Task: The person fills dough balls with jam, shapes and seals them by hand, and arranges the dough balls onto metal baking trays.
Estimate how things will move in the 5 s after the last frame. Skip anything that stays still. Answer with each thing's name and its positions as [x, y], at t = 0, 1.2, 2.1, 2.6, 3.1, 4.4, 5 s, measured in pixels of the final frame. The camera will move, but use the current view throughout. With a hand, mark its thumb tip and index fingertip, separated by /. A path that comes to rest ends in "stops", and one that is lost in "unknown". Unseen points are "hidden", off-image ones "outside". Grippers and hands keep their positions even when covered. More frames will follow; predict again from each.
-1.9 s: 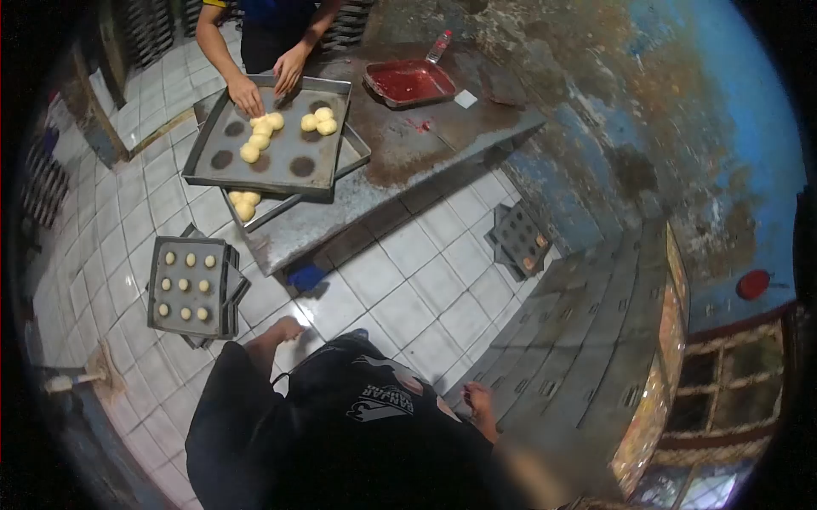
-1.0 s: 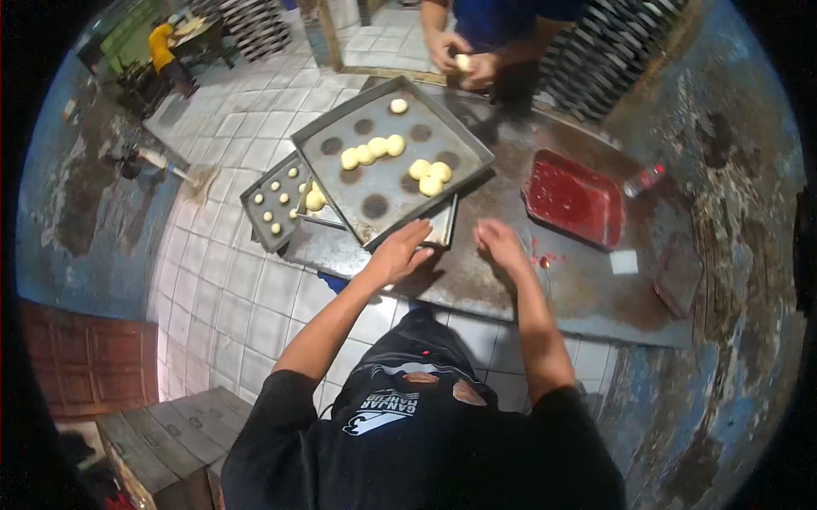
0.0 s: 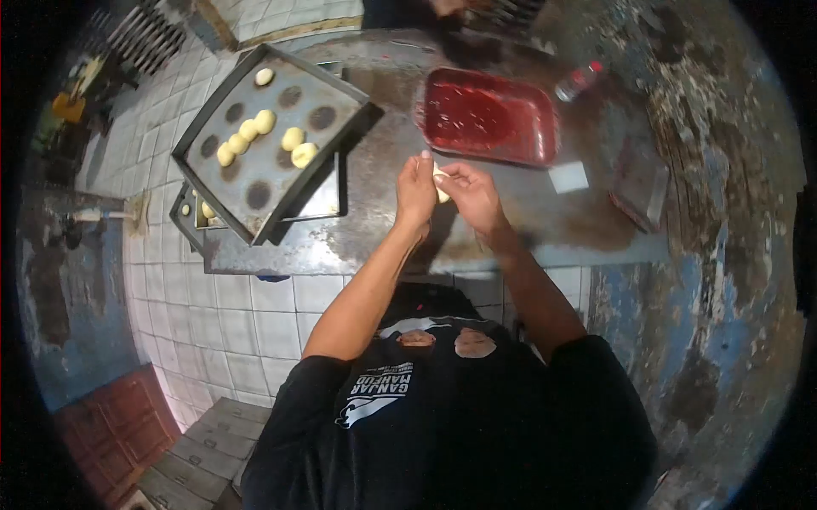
pale yellow dough ball: [440, 185] [393, 195] [388, 161] [396, 151] [435, 151] [528, 247] [401, 273]
small metal spoon: hidden [464, 204] [476, 147] [459, 155] [456, 175] [477, 203] [477, 203]
left hand: [425, 152]/[436, 168] [418, 195]/[405, 169] [402, 167]/[396, 150] [409, 156]/[401, 141] [436, 149]/[426, 145] [545, 240]/[537, 214] [365, 256]/[381, 226]
right hand: [438, 176]/[432, 173] [476, 214]/[475, 213] [474, 139]/[478, 144] [467, 142]/[467, 149] [473, 189]/[468, 174] [558, 239]/[562, 200] [402, 284]/[395, 257]

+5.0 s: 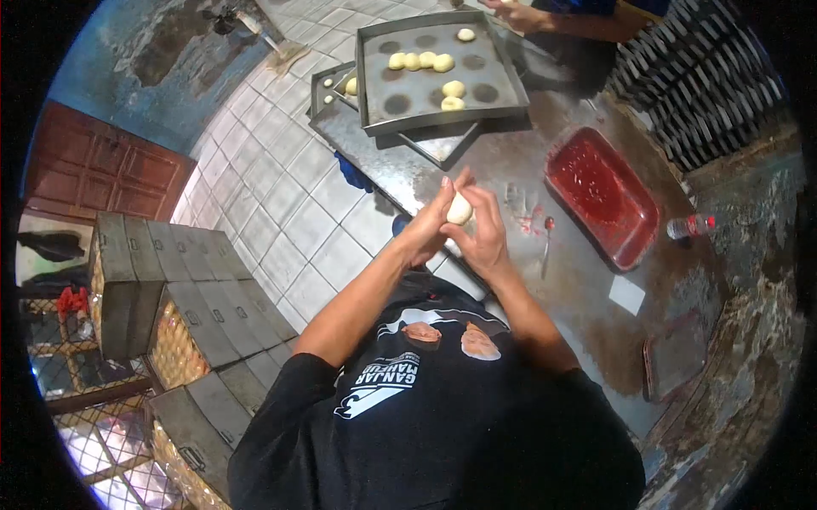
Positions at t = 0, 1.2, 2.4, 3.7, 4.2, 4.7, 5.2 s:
pale yellow dough ball: [458, 208] [398, 98] stops
pale yellow dough ball: [452, 105] [451, 105] [502, 256] [547, 220] [523, 264] [518, 190] [525, 161]
small metal spoon: [546, 246] [546, 246] [546, 246] [546, 246] [546, 246] [555, 217] [564, 195]
left hand: [444, 178]/[470, 177] [322, 118]/[328, 116] [498, 273]/[505, 263] [536, 193]/[540, 201] [521, 272]/[527, 263] [525, 202]/[532, 184] [533, 163]/[535, 148]
right hand: [451, 218]/[465, 191] [431, 80]/[446, 86] [516, 255]/[519, 249] [555, 221]/[557, 215] [529, 271]/[534, 266] [560, 223]/[561, 222] [576, 187]/[572, 194]

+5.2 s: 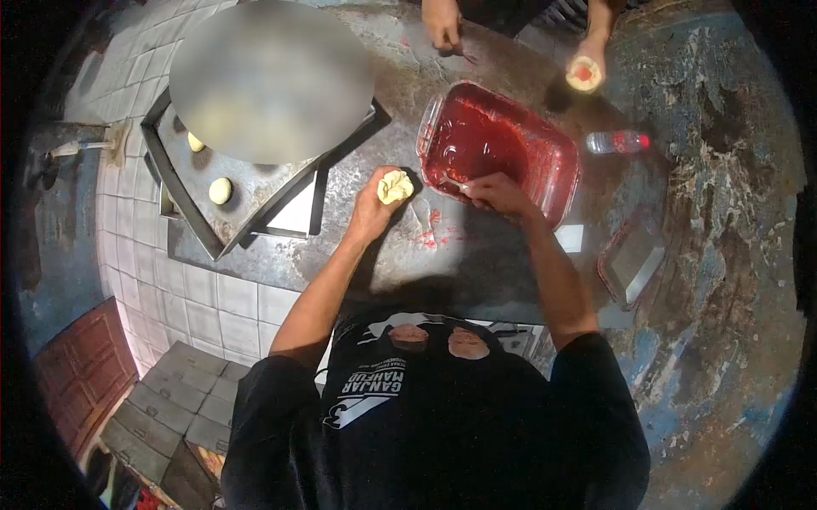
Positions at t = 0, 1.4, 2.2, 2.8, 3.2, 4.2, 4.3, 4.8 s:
pale yellow dough ball: [394, 187] [466, 348] [369, 332] [301, 114] [302, 119] hidden hidden hidden
pale yellow dough ball: [277, 135] [277, 135] [277, 135] [277, 135] [277, 135] [445, 308] [455, 304] [411, 272]
small metal spoon: [457, 184] [452, 253] [452, 253] [452, 253] [452, 253] [452, 253] [452, 253] [453, 246]
left hand: [405, 197]/[400, 174] [494, 357]/[497, 337] [381, 336]/[383, 302] [208, 230]/[204, 211] [202, 269]/[191, 253] [449, 333]/[457, 331] [445, 326]/[453, 314] [441, 306]/[437, 274]
right hand: [470, 193]/[468, 200] [491, 346]/[508, 320] [393, 365]/[400, 329] [287, 116]/[285, 96] [290, 125]/[276, 106] [453, 345]/[449, 327] [483, 343]/[481, 326] [458, 264]/[462, 259]

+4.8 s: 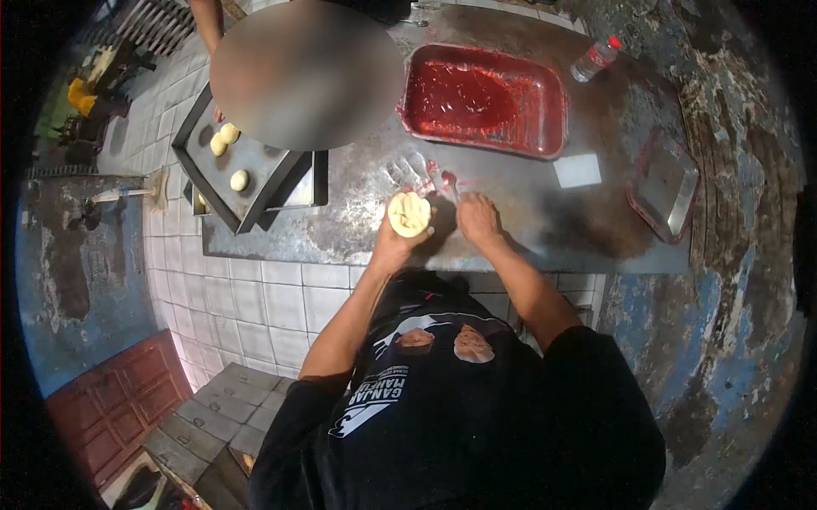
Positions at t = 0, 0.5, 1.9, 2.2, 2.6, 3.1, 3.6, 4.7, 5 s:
pale yellow dough ball: [408, 214] [373, 141] [462, 260] [445, 278] [387, 294] [287, 217] [265, 151] [265, 141] [265, 141]
pale yellow dough ball: [239, 119] [239, 119] [239, 119] [239, 119] [239, 119] [239, 119] [239, 119] [368, 171] [460, 231]
small metal spoon: [454, 191] [445, 129] hidden hidden hidden hidden [491, 215] stops
left hand: [431, 230]/[422, 199] [384, 133]/[369, 115] [486, 274]/[491, 251] [472, 300]/[462, 271] [406, 302]/[391, 267] [248, 207]/[265, 188] [209, 234]/[204, 226] [332, 153]/[351, 159] [429, 213]/[434, 195]
right hand: [460, 204]/[464, 200] [446, 125]/[449, 125] [493, 275]/[506, 247] [470, 300]/[460, 268] [404, 303]/[381, 280] [259, 208]/[259, 216] [256, 161]/[241, 150] [339, 179]/[345, 163] [466, 246]/[459, 228]

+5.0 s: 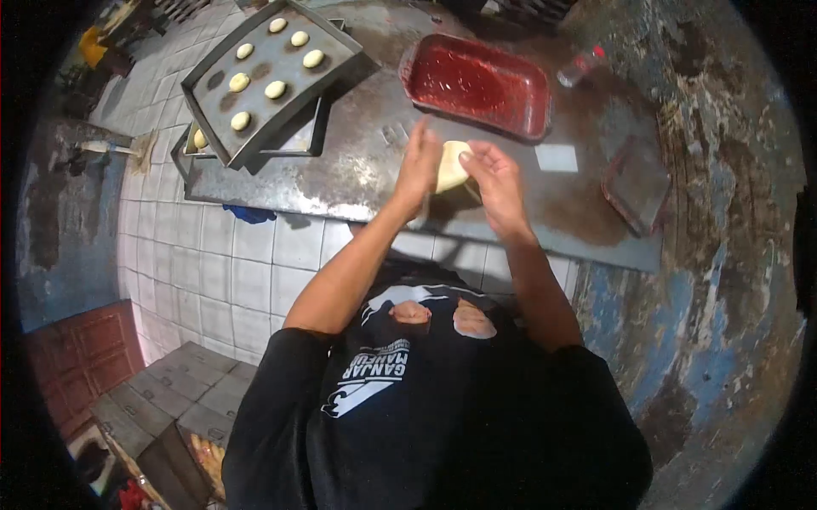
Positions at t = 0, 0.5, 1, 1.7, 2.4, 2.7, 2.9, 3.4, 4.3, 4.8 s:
pale yellow dough ball: [452, 166] [397, 167] [374, 105] [413, 119] [440, 181] [425, 195] [379, 201] [304, 167] [193, 153] [225, 108]
small metal spoon: [472, 193] [448, 173] [438, 108] [442, 149] [461, 162] stops
left hand: [432, 129]/[435, 126] [417, 174]/[400, 139] [384, 102]/[381, 84] [417, 117]/[408, 106] [466, 178]/[463, 166] [449, 197]/[440, 164] [402, 198]/[396, 167] [283, 149]/[303, 136] [175, 145]/[184, 135] [178, 186]/[178, 180]
right hand: [462, 163]/[455, 152] [460, 173]/[462, 170] [442, 94]/[446, 97] [452, 150]/[451, 138] [474, 194]/[476, 171] [442, 196]/[435, 193] [411, 184]/[405, 157] [311, 163]/[307, 131] [176, 143]/[177, 152] [211, 115]/[207, 100]

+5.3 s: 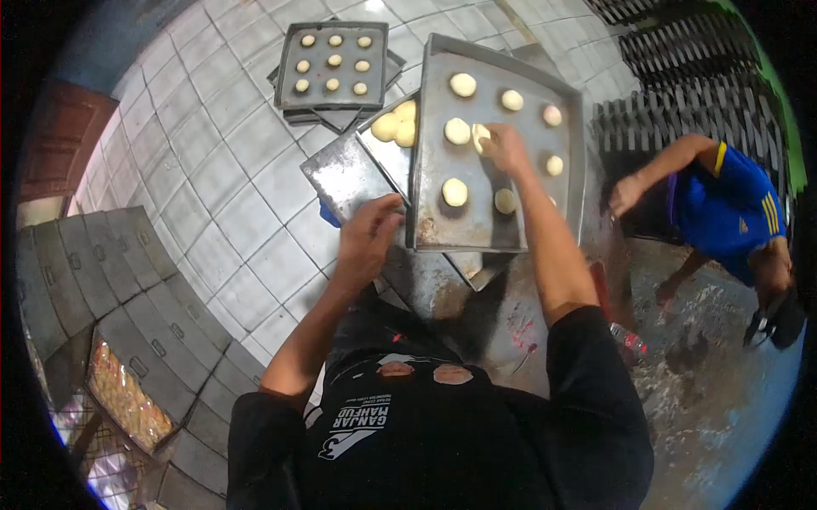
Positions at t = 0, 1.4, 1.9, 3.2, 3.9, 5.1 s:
pale yellow dough ball: [481, 138] [513, 358] [544, 316] [552, 315] [548, 362] [527, 431]
small metal spoon: [525, 358] [534, 361] [580, 317] [589, 341] [548, 390] hidden
left hand: [395, 219]/[396, 198] [519, 379]/[526, 359] [552, 334]/[560, 310] [561, 330]/[564, 316] [551, 382]/[564, 366] [536, 440]/[532, 429]
right hand: [482, 140]/[486, 131] [524, 370]/[524, 368] [577, 325]/[575, 323] [581, 348]/[575, 343] [562, 372]/[565, 364] [546, 445]/[565, 436]

